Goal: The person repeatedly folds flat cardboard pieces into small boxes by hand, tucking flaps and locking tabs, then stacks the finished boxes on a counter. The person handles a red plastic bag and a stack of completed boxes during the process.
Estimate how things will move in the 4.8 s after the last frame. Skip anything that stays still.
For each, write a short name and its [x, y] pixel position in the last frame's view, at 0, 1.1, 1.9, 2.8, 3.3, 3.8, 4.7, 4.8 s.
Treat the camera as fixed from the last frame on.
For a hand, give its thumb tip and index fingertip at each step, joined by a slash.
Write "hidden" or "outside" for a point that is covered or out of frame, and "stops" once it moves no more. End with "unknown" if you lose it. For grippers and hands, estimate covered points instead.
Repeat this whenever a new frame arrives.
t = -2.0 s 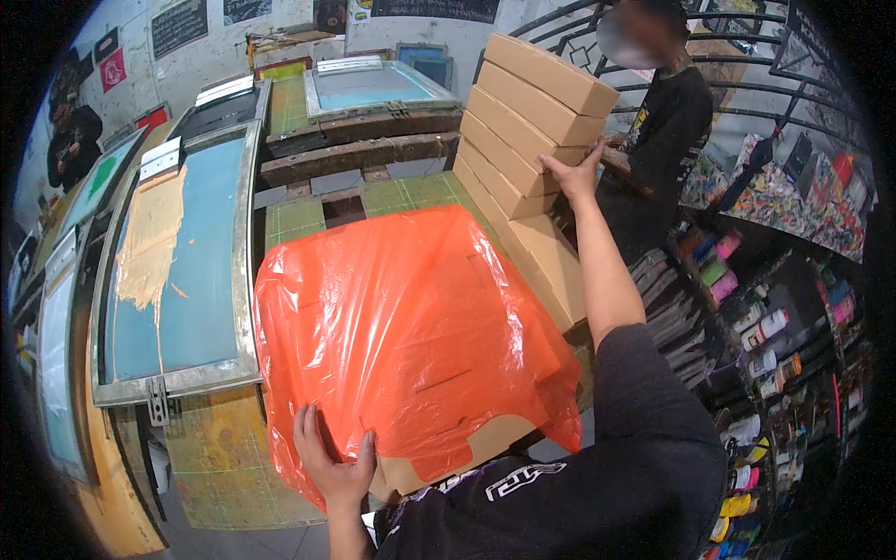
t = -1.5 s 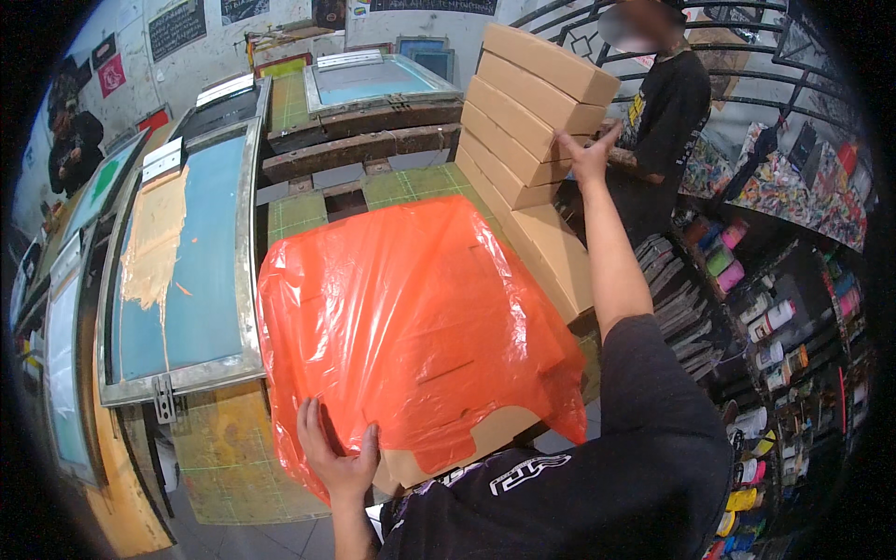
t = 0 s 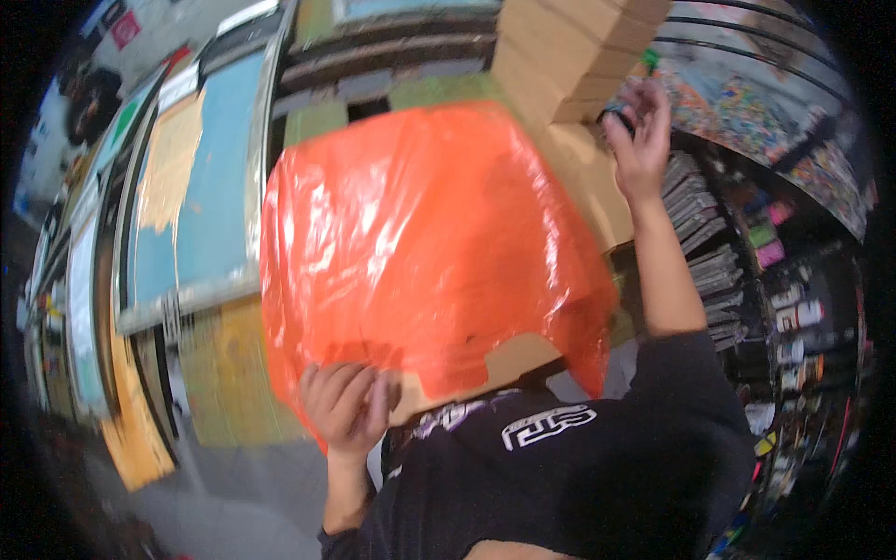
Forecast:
brown cardboard box blank: [504, 364] [466, 362] [459, 332] [457, 405] [497, 452] [416, 223] [483, 387] [509, 431]
left hand: [386, 381]/[372, 369] [418, 390]/[405, 367] [396, 486]/[364, 471] [343, 459]/[345, 435] [367, 552]/[339, 514] unknown
right hand: [604, 127]/[640, 94] [532, 355]/[522, 340] [567, 336]/[565, 326] [579, 358]/[595, 331] [678, 334]/[672, 306] unknown

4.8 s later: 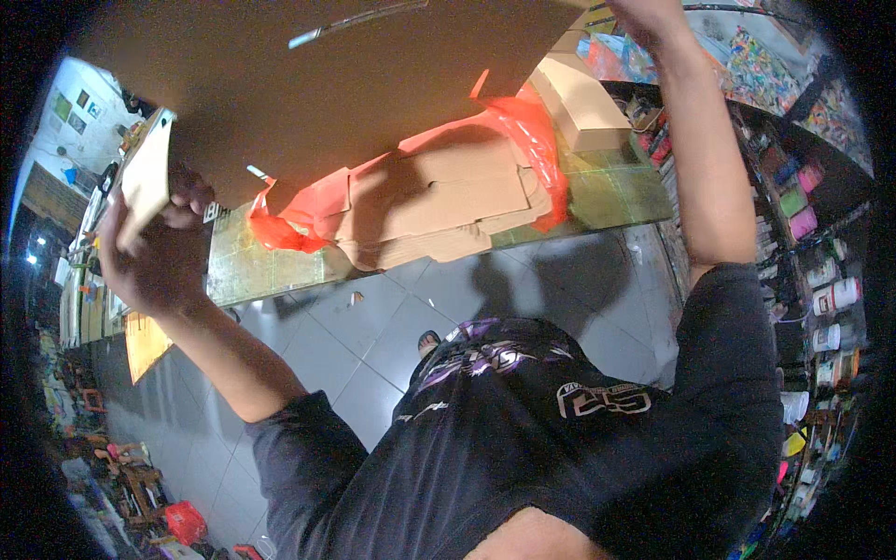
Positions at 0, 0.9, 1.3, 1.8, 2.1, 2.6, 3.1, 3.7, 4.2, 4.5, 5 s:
brown cardboard box blank: [343, 77] [511, 320] [523, 344] [388, 326] outside [411, 138] [411, 150] [414, 147] [421, 137] [425, 111] [430, 149]
left hand: [109, 225]/[144, 174] [315, 462]/[306, 424] [261, 528]/[229, 490] [82, 323]/[81, 285] [82, 115]/[93, 95] [313, 212]/[301, 196] [331, 226]/[317, 185] [371, 178]/[364, 176] [373, 179]/[375, 176] [371, 203]/[374, 169] [368, 235]/[364, 207]
right hand: outside [701, 307]/[709, 280] [757, 325]/[767, 300] [584, 90]/[560, 88] outside [522, 169]/[523, 146] [491, 253]/[466, 213] [488, 248]/[465, 218] [465, 213]/[457, 194] [452, 145]/[451, 126] [552, 163]/[555, 148]

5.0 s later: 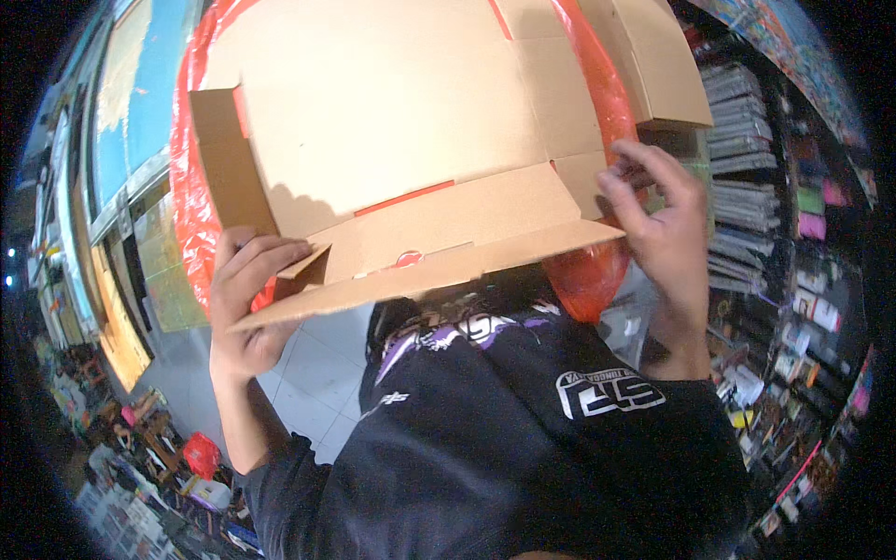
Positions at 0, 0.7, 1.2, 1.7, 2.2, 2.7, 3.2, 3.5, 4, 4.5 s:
brown cardboard box blank: [399, 133] [394, 146] [388, 147] [394, 142] [370, 137] [373, 124] [381, 99] [383, 93] [391, 79] [426, 74]
left hand: [315, 310]/[299, 249] [316, 313]/[308, 259] [316, 319]/[310, 258] [315, 339]/[316, 219] [322, 311]/[273, 205] [265, 261]/[204, 177] [264, 220]/[224, 162] [313, 213]/[265, 138] [327, 208]/[281, 127] [324, 215]/[263, 141]
right hand: [609, 172]/[618, 141] [618, 202]/[605, 184] [595, 191]/[580, 170] [549, 193]/[543, 175] [607, 209]/[547, 159] [569, 207]/[643, 77] [558, 169]/[627, 84] [530, 170]/[532, 98] [540, 158]/[538, 62] [515, 216]/[607, 93]

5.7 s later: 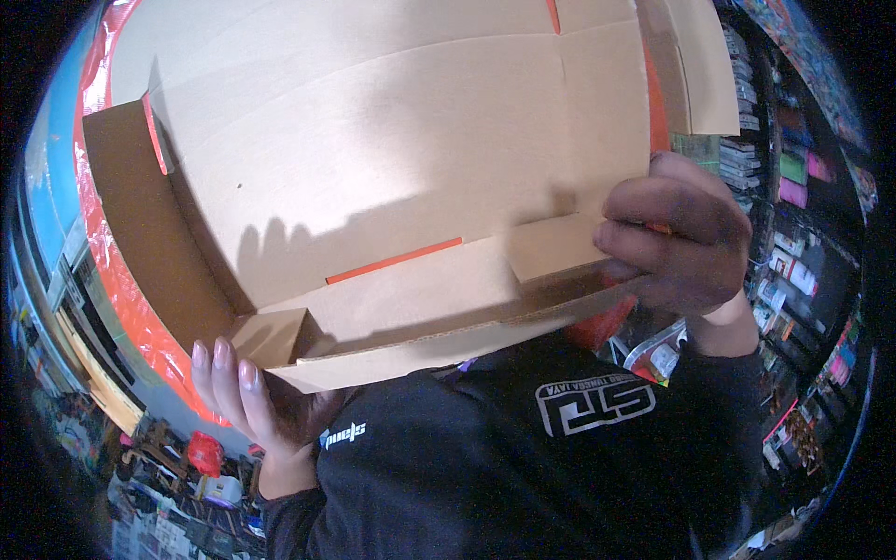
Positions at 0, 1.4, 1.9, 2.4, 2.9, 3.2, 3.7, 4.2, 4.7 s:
brown cardboard box blank: [385, 161] [353, 44] outside outside outside outside [359, 158] [323, 173] [355, 187]
left hand: [338, 354]/[239, 353] [295, 243]/[185, 202] [271, 198]/[168, 143] [256, 167]/[153, 125] [255, 124]/[201, 51] [243, 158]/[205, 100] [293, 312]/[262, 260] [303, 332]/[168, 293] [295, 354]/[284, 314]
right hand: [613, 270]/[605, 237] [578, 182]/[574, 147] [569, 148]/[571, 85] [571, 95]/[544, 12] [551, 66]/outside [533, 87]/[526, 19] [526, 255]/[461, 216] [513, 251]/[453, 216] [515, 272]/[469, 252]

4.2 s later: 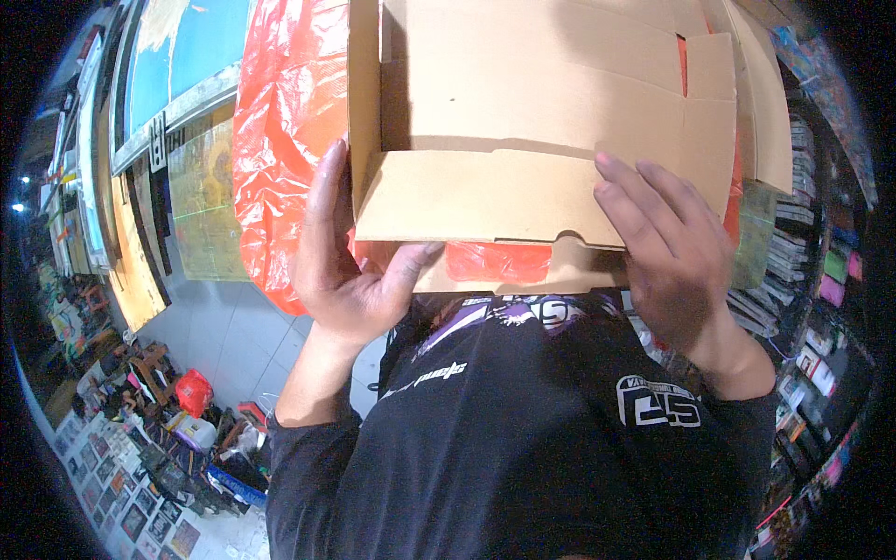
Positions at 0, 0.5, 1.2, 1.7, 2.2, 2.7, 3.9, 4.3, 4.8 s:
brown cardboard box blank: [532, 112] [538, 138] [527, 163] [523, 123] [507, 46] [530, 50] [580, 133] [554, 159] [551, 190]
left hand: [446, 239]/[337, 145] [422, 262]/[432, 218] [486, 326]/[501, 248] [231, 194]/[291, 116] outside/[319, 8] outside [155, 246]/[194, 112] [376, 92]/[354, 44] [420, 175]/[446, 153]
right hand: [630, 230]/[601, 184] [630, 245]/[602, 218] [622, 292]/[605, 233] [749, 160]/[735, 91] outside outside [810, 135]/[762, 77] [711, 108]/[722, 55] [667, 192]/[652, 176]

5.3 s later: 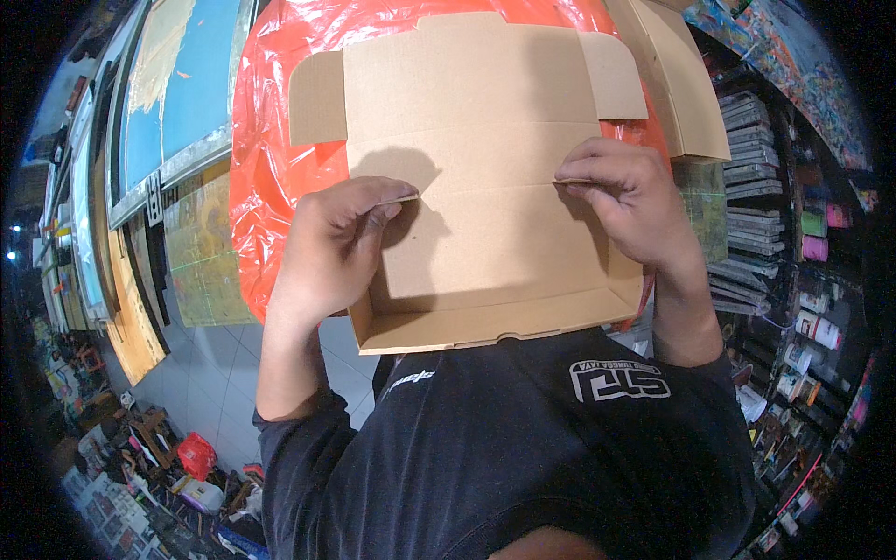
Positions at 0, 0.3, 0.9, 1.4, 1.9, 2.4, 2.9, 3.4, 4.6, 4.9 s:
brown cardboard box blank: [483, 207] [489, 203] [484, 156] [485, 194] [486, 192] [502, 188] [489, 192] [495, 227] [519, 251] [509, 261]
left hand: [383, 210]/[404, 194] [378, 218]/[403, 200] [384, 49]/[366, 42] [271, 120]/[309, 75] [378, 198]/[357, 137] [360, 215]/[336, 135] [346, 209]/[357, 133] [359, 214]/[355, 193] [291, 306]/[284, 196] [273, 324]/[303, 218]
right hand: [581, 188]/[566, 179] [586, 197]/[565, 185] [569, 198]/[563, 201] [597, 204]/[573, 190] [704, 118]/[715, 98] [614, 164]/[642, 72] [613, 158]/[626, 96] [726, 207]/[679, 135] [694, 199]/[643, 146] [680, 163]/[645, 141]

